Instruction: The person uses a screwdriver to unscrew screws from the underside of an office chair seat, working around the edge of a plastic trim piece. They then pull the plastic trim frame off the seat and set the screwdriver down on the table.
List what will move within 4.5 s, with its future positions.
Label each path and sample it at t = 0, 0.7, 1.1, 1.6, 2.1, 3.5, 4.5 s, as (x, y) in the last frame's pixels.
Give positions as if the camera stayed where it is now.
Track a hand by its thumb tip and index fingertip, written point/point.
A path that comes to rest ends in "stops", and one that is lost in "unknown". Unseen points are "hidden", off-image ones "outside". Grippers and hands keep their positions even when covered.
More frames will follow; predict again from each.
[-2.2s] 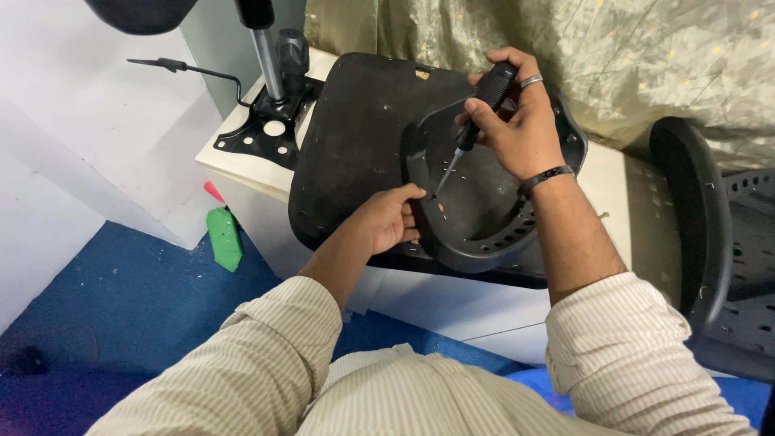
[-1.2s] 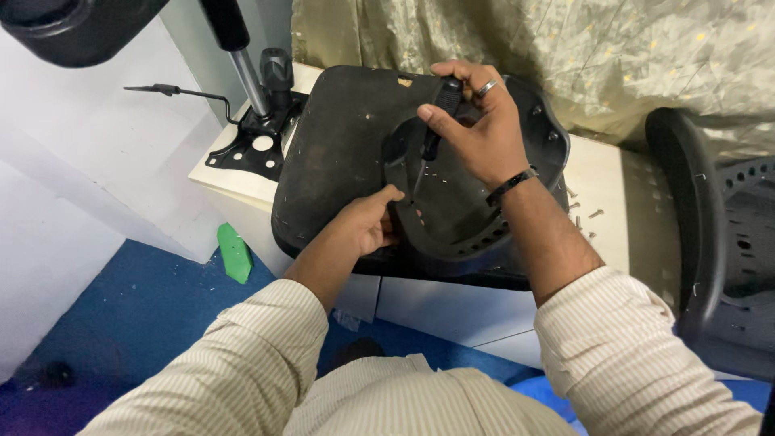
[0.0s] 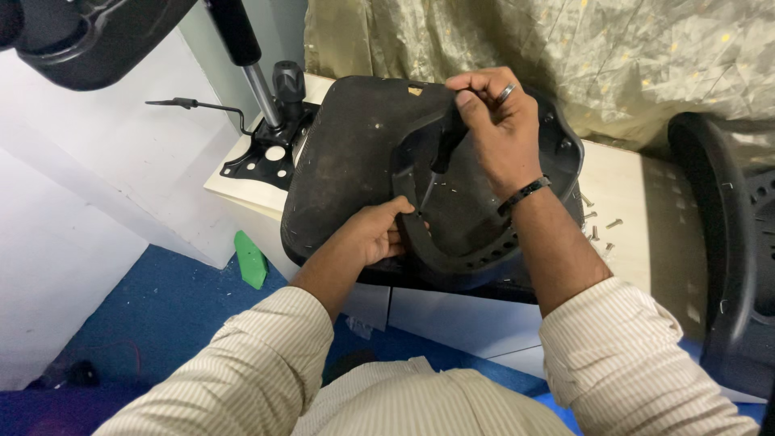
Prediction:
right hand: (465, 97)/(454, 86) (466, 95)/(465, 74) (472, 82)/(463, 70) (488, 70)/(472, 61) (451, 93)/(450, 78) (467, 86)/(456, 67) (470, 81)/(455, 69)

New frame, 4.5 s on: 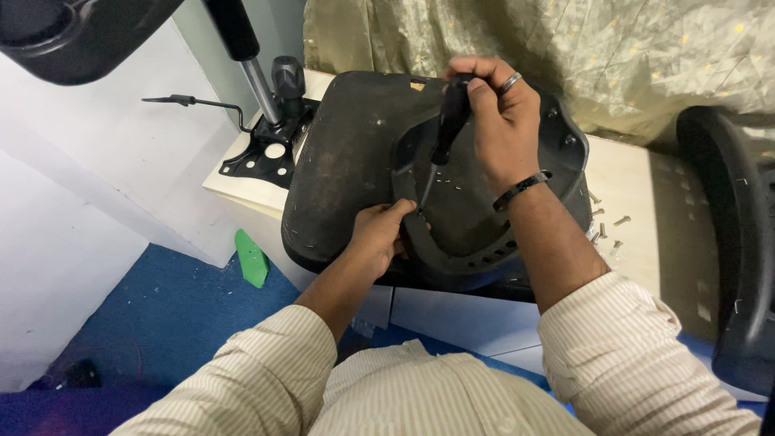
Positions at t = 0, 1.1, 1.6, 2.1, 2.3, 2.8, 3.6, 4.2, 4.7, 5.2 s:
right hand: (470, 78)/(454, 66) (464, 91)/(460, 75) (466, 97)/(469, 68) (458, 106)/(470, 65) (464, 114)/(469, 73) (452, 101)/(453, 75) (455, 100)/(457, 80) (461, 103)/(469, 78) (457, 96)/(479, 62) (422, 154)/(430, 145)

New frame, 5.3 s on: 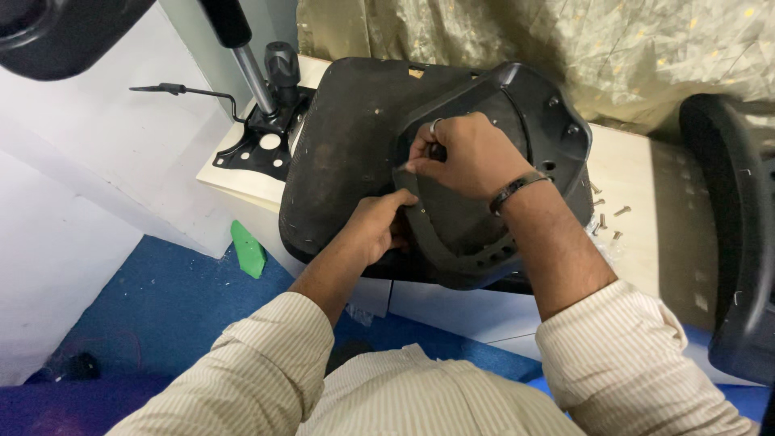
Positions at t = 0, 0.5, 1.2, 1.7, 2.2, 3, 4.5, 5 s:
black-handled screwdriver: (438, 153) (568, 239) (574, 244) (576, 244) (573, 246) (562, 239) (573, 262) (629, 255)
black plastic armrest frame: (490, 178) (487, 174) (489, 173) (488, 174) (489, 175) (489, 173) (479, 179) (463, 161)
left hand: (413, 194)/(416, 204) (410, 192)/(413, 206) (409, 193)/(418, 202) (408, 193)/(417, 201) (408, 192)/(415, 203) (409, 192)/(417, 202) (408, 186)/(371, 177) (407, 197)/(392, 182)
right hand: (414, 165)/(421, 155) (425, 205)/(432, 199) (431, 202)/(438, 201) (427, 210)/(436, 205) (425, 204)/(434, 202) (422, 213)/(432, 201) (429, 271)/(445, 235) (455, 222)/(476, 198)

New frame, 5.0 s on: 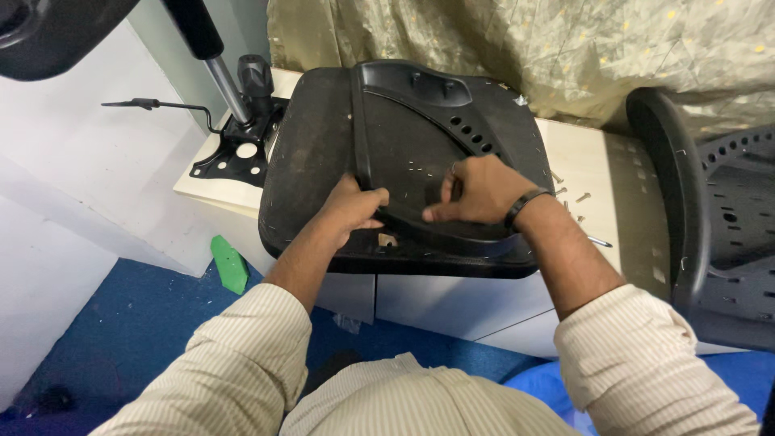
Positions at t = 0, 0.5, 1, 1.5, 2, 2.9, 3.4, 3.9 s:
black-handled screwdriver: (593, 240) (464, 138) (415, 142) (401, 141) (398, 144) (389, 148) (389, 151) (384, 147)
left hand: (385, 201)/(371, 188) (388, 218)/(383, 217) stops
right hand: (432, 221)/(451, 198) (468, 104)/(490, 60) (417, 110)/(436, 80) (391, 114)/(403, 83) (384, 117)/(403, 80) (376, 128)/(377, 88) (376, 120)/(371, 94) (381, 105)/(375, 85)

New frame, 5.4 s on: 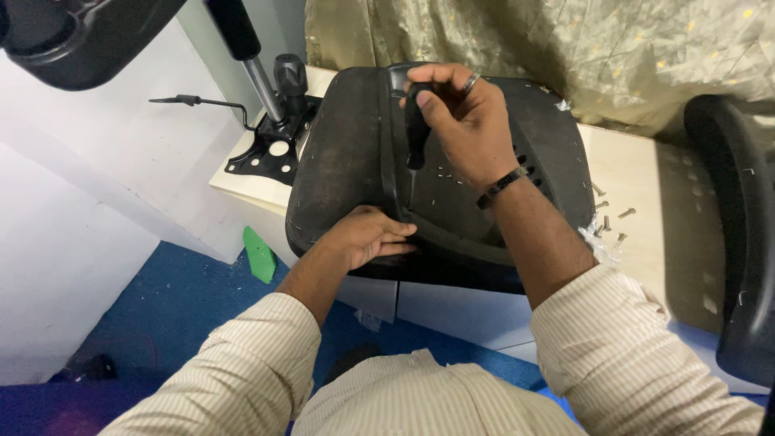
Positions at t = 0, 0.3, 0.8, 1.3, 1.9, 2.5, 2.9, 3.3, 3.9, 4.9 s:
black-handled screwdriver: (417, 143) (419, 145) (421, 138) (420, 139) (423, 139) (424, 138) (434, 119) (449, 119) (545, 242) (453, 171)
left hand: (412, 224)/(407, 223) (412, 225)/(404, 223) (413, 223)/(407, 224) (413, 225)/(405, 224) (412, 225)/(392, 218) (414, 227)/(397, 220) (414, 226)/(410, 226) (412, 225)/(409, 223) (417, 225)/(417, 226) (417, 224)/(400, 221)
right hand: (423, 99)/(414, 83) (420, 86)/(414, 81) (427, 76)/(413, 69) (429, 83)/(427, 65) (438, 85)/(434, 66) (430, 91)/(428, 64) (436, 85)/(445, 48) (434, 128)/(428, 121) (417, 209)/(422, 206) (445, 182)/(454, 176)

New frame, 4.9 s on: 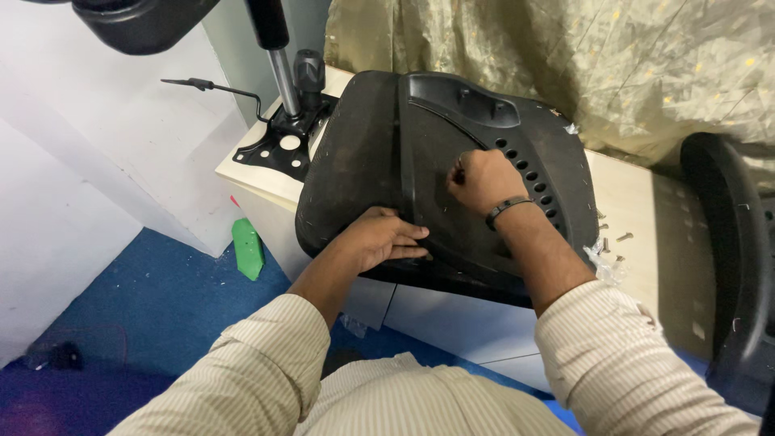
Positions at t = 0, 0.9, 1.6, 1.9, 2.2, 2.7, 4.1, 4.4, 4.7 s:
black-handled screwdriver: (460, 177) (596, 286) (674, 238) (681, 262) (646, 257) (595, 262) (577, 233) (617, 189) (630, 233)
black plastic armrest frame: (481, 177) (496, 173) (571, 132) (479, 156) (468, 180) (472, 187) (487, 186) stops
curved grey trim strip: hidden hidden hidden (458, 156) (457, 205) (455, 220) (555, 223) (604, 193) (493, 163)
left hand: (422, 226)/(404, 222) (437, 202)/(434, 206) (483, 184)/(460, 204) (388, 107)/(416, 140) (382, 167)/(406, 186) (389, 195)/(414, 209) (448, 176)/(431, 156) (478, 166)/(465, 179) (432, 106)/(436, 123)
right hand: (452, 187)/(460, 182) (592, 188)/(560, 205) (589, 171)/(586, 140) (501, 258)/(516, 206) (499, 275)/(505, 226) (458, 228)/(465, 219) (589, 143)/(573, 148) (619, 86)/(607, 86) (488, 176)/(493, 153)

